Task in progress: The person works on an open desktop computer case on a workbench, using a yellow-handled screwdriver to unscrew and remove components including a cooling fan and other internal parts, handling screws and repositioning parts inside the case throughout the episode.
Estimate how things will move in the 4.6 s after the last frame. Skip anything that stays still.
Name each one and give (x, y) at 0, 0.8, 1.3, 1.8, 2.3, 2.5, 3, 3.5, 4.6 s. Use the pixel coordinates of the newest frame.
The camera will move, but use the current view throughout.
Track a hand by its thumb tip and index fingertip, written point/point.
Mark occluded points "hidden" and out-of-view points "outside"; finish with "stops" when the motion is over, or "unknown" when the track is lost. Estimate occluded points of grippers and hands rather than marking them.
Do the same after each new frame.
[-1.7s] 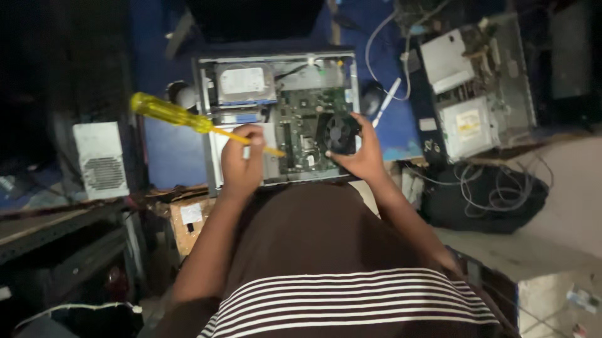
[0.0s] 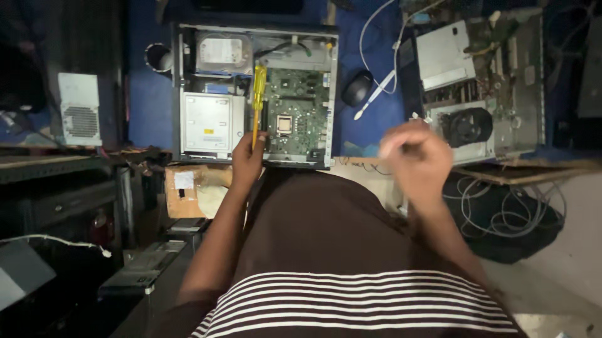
yellow-handled screwdriver: (258, 105) (261, 107) (260, 105) (260, 106) (260, 97) (254, 93) (260, 98) (262, 90) (260, 93)
left hand: (264, 131)/(268, 128) (267, 131)/(268, 131) (261, 128)/(267, 130) (260, 127)/(264, 125) (257, 134)/(259, 115) (251, 137)/(255, 115) (255, 138)/(258, 115) (255, 140)/(257, 125) (239, 147)/(237, 121)

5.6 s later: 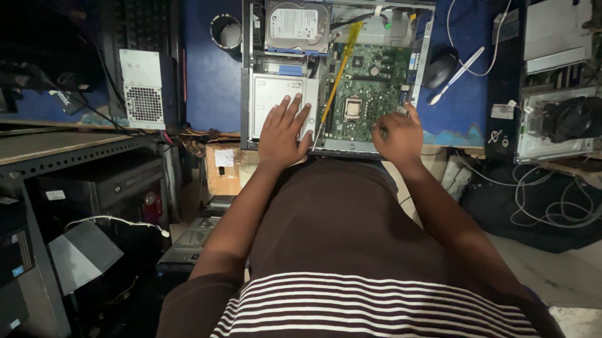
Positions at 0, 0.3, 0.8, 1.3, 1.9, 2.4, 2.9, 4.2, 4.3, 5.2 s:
yellow-handled screwdriver: (340, 74) (340, 74) (340, 74) (340, 74) (340, 74) (340, 74) (340, 74) (340, 74) (340, 74) (349, 58)
left hand: (308, 132)/(307, 104) (309, 132)/(308, 104) (309, 131)/(308, 105) (308, 131)/(307, 104) (309, 131)/(308, 105) (308, 131)/(307, 105) (308, 131)/(307, 106) (316, 120)/(314, 99) (325, 119)/(325, 96) (338, 92)/(334, 87)

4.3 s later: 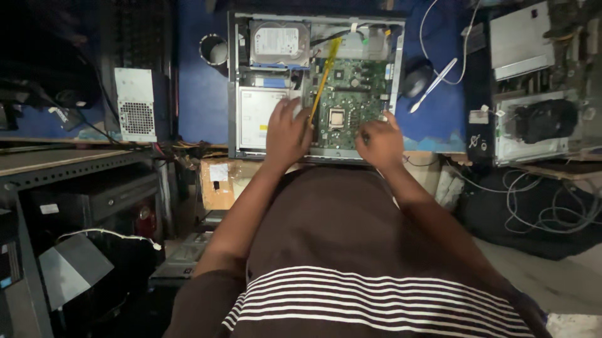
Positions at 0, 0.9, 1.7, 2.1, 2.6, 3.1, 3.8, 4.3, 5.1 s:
yellow-handled screwdriver: (323, 83) (328, 71) (396, 105) (431, 140) (379, 156) (364, 149) (361, 151) (338, 155) (340, 155)
left hand: (309, 128)/(308, 106) (320, 102)/(317, 98) (362, 143)/(360, 135) (389, 144)/(392, 134) (351, 152)/(357, 145) (338, 152)/(344, 146) (335, 151)/(341, 145) (330, 153)/(334, 147) (331, 158)/(337, 152)
right hand: (357, 131)/(359, 133) (355, 141)/(358, 135) (423, 107)/(413, 85) (435, 147)/(450, 126) (368, 162)/(382, 143) (356, 155)/(363, 140) (351, 157)/(357, 143) (350, 153)/(345, 165) (331, 155)/(336, 149)

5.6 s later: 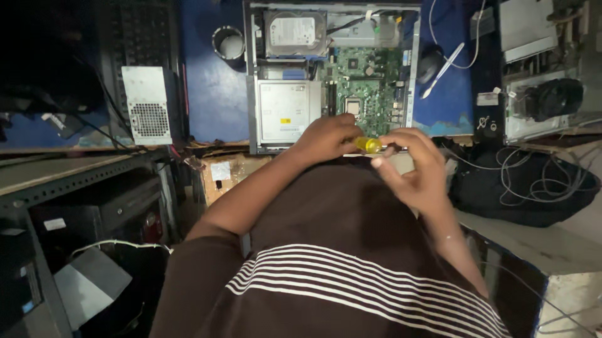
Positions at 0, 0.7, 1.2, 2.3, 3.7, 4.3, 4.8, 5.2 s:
yellow-handled screwdriver: (365, 144) (377, 141) (373, 152) (367, 153) (370, 150) (362, 149) (375, 147) (384, 147)
left hand: (356, 149)/(358, 139) (360, 145)/(371, 136) (360, 152)/(361, 141) (356, 152)/(355, 141) (356, 149)/(355, 139) (351, 147)/(353, 139) (337, 135)/(343, 122) (331, 134)/(339, 124)
right hand: (376, 159)/(385, 140) (393, 152)/(401, 131) (373, 163)/(382, 144) (366, 168)/(380, 148) (363, 158)/(368, 140) (358, 158)/(362, 143) (365, 151)/(369, 139) (375, 150)/(378, 142)

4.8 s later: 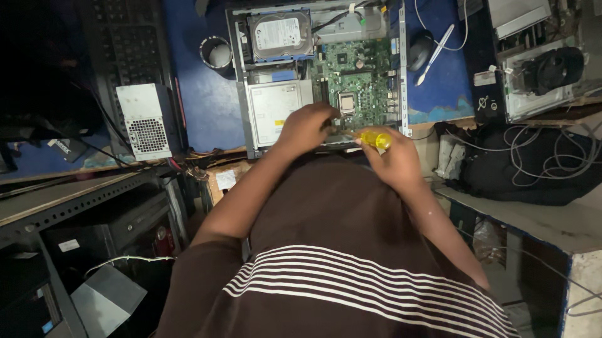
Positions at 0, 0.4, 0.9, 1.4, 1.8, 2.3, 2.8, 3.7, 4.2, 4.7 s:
yellow-handled screwdriver: (370, 138) (378, 137) (387, 146) (409, 142) (410, 139) (420, 137) (445, 133) (451, 138) (445, 134) (436, 134)
left hand: (332, 131)/(337, 117) (327, 131)/(334, 119) (332, 131)/(329, 128) (248, 93)/(247, 85) (213, 102)/(209, 95) (205, 92)/(203, 85) (372, 122)/(384, 111) (404, 131)/(412, 129) (400, 131)/(408, 130) (399, 129)/(406, 129)
right hand: (360, 143)/(363, 131) (369, 141)/(371, 133) (380, 149)/(382, 141) (391, 144)/(396, 137) (393, 140)/(397, 133) (403, 137)/(408, 130) (429, 131)/(439, 124) (446, 140)/(456, 122) (457, 135)/(469, 117) (441, 137)/(445, 118)

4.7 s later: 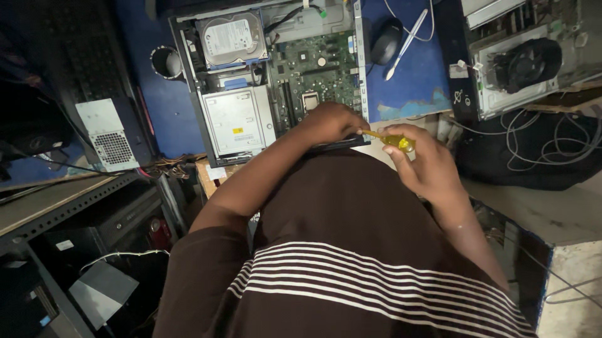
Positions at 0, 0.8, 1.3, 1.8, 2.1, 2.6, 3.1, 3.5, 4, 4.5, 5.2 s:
yellow-handled screwdriver: (392, 141) (366, 138) (362, 137) (382, 140) (370, 146) (374, 136) (376, 133) (374, 140) (370, 139) (374, 138) (376, 131)
right hand: (389, 148)/(393, 130) (386, 143)/(385, 158) (374, 139)/(383, 153) (370, 149)/(374, 149) (369, 158)/(371, 141) (383, 144)/(377, 132) (379, 146)/(380, 125) (371, 158)/(371, 133) (377, 150)/(376, 126) (377, 152)/(369, 127) (384, 141)/(372, 115)

